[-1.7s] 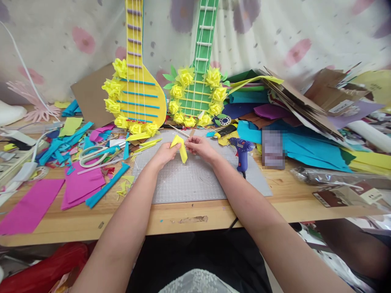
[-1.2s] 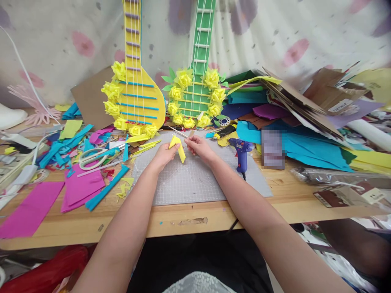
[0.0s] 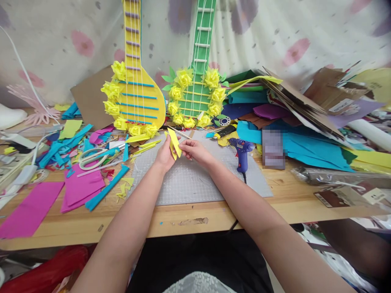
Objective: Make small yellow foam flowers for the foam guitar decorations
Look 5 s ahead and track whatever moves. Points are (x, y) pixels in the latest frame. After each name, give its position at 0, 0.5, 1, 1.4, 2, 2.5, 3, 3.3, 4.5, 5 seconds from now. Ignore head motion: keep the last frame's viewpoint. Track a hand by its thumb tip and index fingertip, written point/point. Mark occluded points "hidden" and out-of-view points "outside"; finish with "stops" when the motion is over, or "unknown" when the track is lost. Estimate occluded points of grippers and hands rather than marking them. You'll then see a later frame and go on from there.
folded yellow foam piece: (174, 143) (174, 144) (176, 141) (181, 144) (180, 144) (183, 150) stops
left hand: (169, 132)/(180, 138) (178, 136)/(182, 140) (180, 141)/(181, 144) (182, 145)/(184, 144) (184, 144)/(184, 147) (189, 152)/(191, 155) (188, 152)/(191, 154) stops
right hand: (178, 145)/(182, 149) (175, 148)/(179, 151) (186, 138)/(186, 134) (193, 140)/(186, 140) (189, 143)/(182, 134) (185, 140)/(186, 141) (184, 143)/(185, 145) (185, 140)/(189, 144) (187, 148)/(189, 143) (185, 145)/(187, 145)

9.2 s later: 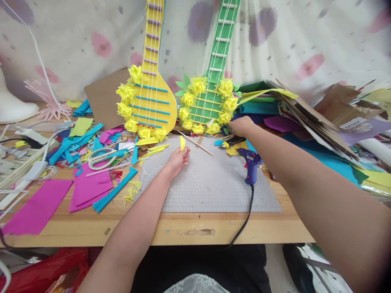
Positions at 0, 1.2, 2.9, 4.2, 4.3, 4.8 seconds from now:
folded yellow foam piece: (183, 144) (178, 143) (187, 146) (189, 149) stops
small white spool of wire: (227, 129) (198, 154) (196, 154) (200, 157) stops
left hand: (190, 148)/(189, 150) (188, 145)/(185, 148) (192, 153)/(190, 152) stops
right hand: (234, 130)/(231, 127) (192, 148)/(201, 157) (196, 142)/(197, 155) (199, 141)/(198, 149) stops

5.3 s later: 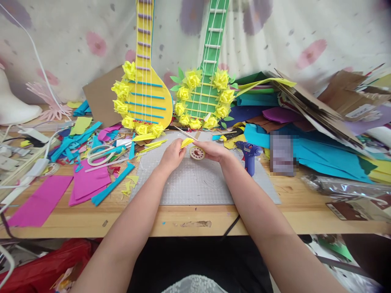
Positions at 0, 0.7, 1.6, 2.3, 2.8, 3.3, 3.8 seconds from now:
folded yellow foam piece: (186, 142) (183, 141) (182, 140) (175, 138) (175, 138) (186, 142) (188, 147)
small white spool of wire: (197, 153) (194, 155) (188, 159) hidden hidden (199, 139) (202, 139)
left hand: (185, 147)/(185, 147) (184, 144)/(185, 143) (183, 145)/(182, 146) (178, 140)/(177, 143) (180, 139)/(179, 143) (191, 147)/(191, 152) (189, 144)/(197, 152)
right hand: (190, 141)/(191, 147) (190, 148)/(191, 147) (185, 154)/(185, 149) (186, 146)/(182, 145) (186, 144)/(188, 146) (189, 144)/(196, 136) (191, 142)/(199, 135)

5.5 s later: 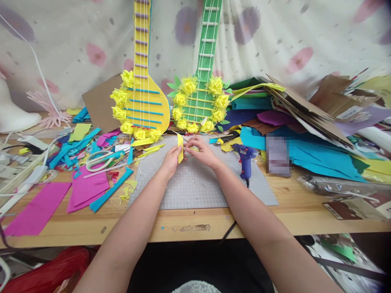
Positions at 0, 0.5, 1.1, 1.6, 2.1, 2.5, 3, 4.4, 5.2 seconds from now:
left hand: (183, 146)/(186, 146) (185, 145)/(187, 147) (183, 142)/(188, 149) (188, 148)/(190, 151) (185, 147)/(186, 154) (182, 145)/(187, 146) (182, 146)/(187, 143) (186, 146)/(190, 145) (186, 146)/(184, 149)

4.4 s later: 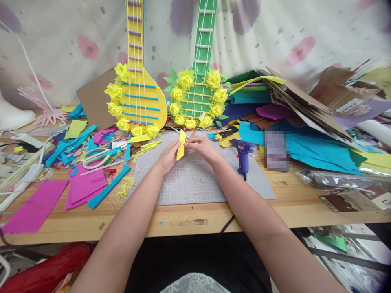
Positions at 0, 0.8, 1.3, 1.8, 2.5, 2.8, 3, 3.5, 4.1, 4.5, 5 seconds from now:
left hand: (183, 142)/(187, 141) (183, 142)/(182, 145) (183, 143)/(181, 145) (183, 145)/(181, 144) (182, 144)/(181, 147) (177, 143)/(176, 145) (176, 142)/(175, 145) (179, 140)/(177, 144) stops

